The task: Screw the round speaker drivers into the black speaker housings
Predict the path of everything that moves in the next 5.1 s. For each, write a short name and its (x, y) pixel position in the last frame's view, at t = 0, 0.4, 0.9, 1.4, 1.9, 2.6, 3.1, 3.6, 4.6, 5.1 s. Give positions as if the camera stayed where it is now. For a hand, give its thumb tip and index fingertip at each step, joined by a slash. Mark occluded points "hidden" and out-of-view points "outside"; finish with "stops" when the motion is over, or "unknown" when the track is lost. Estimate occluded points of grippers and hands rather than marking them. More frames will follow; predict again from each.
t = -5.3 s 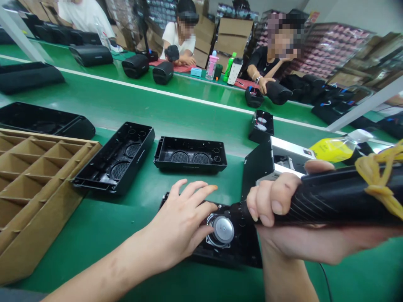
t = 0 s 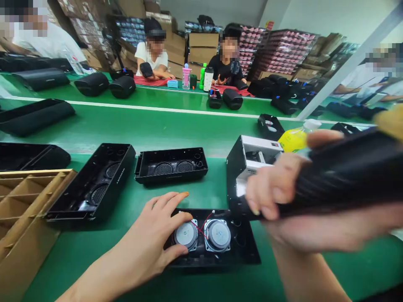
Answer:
black electric screwdriver with yellow rubber bands: (337, 176) (233, 163) (219, 168) (218, 166) (203, 177) outside outside outside (397, 166) (301, 170)
left hand: (180, 242)/(191, 222) (184, 243)/(194, 225) (184, 242)/(194, 224) (187, 243)/(193, 223) (184, 240)/(191, 225) (188, 241)/(189, 221) (189, 243)/(188, 221) (185, 241)/(189, 221) (176, 240)/(181, 217) (166, 241)/(164, 213)

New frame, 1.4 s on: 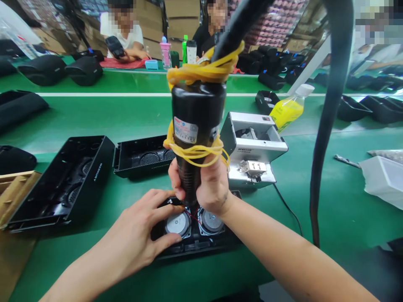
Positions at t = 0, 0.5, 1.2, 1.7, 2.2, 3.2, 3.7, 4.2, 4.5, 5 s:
black electric screwdriver with yellow rubber bands: (194, 143) (176, 158) hidden outside outside outside (296, 129) (158, 149) (106, 147) (121, 151)
left hand: (179, 232)/(184, 211) (175, 230)/(181, 214) (180, 230)/(180, 210) (180, 232)/(179, 209) (178, 230)/(180, 210) (165, 232)/(169, 207) (154, 234)/(149, 206) (178, 235)/(158, 193) (177, 236)/(159, 215) (180, 235)/(159, 215)
right hand: (207, 151)/(180, 171) (195, 174)/(171, 187) unknown

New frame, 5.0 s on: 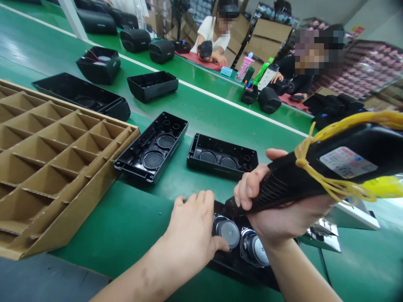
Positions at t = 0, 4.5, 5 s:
black electric screwdriver with yellow rubber bands: (301, 174) hidden outside

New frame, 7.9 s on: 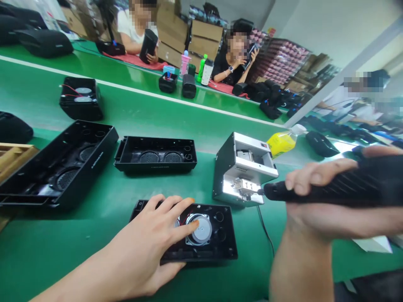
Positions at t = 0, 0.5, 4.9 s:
black electric screwdriver with yellow rubber bands: (322, 239) (373, 203) hidden
left hand: (184, 258)/(199, 229) (175, 252)/(200, 229) (184, 263)/(197, 229)

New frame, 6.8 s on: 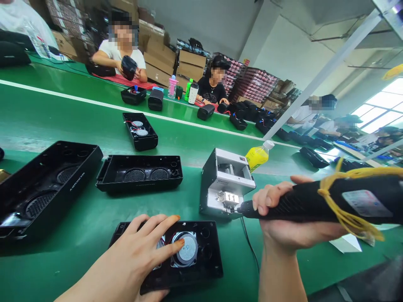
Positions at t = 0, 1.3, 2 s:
black electric screwdriver with yellow rubber bands: (321, 200) (323, 211) (336, 227)
left hand: (154, 277)/(184, 246) (158, 274)/(183, 245) (134, 285)/(162, 242)
right hand: (382, 230)/(291, 179) (342, 226)/(287, 188) outside/(346, 192)

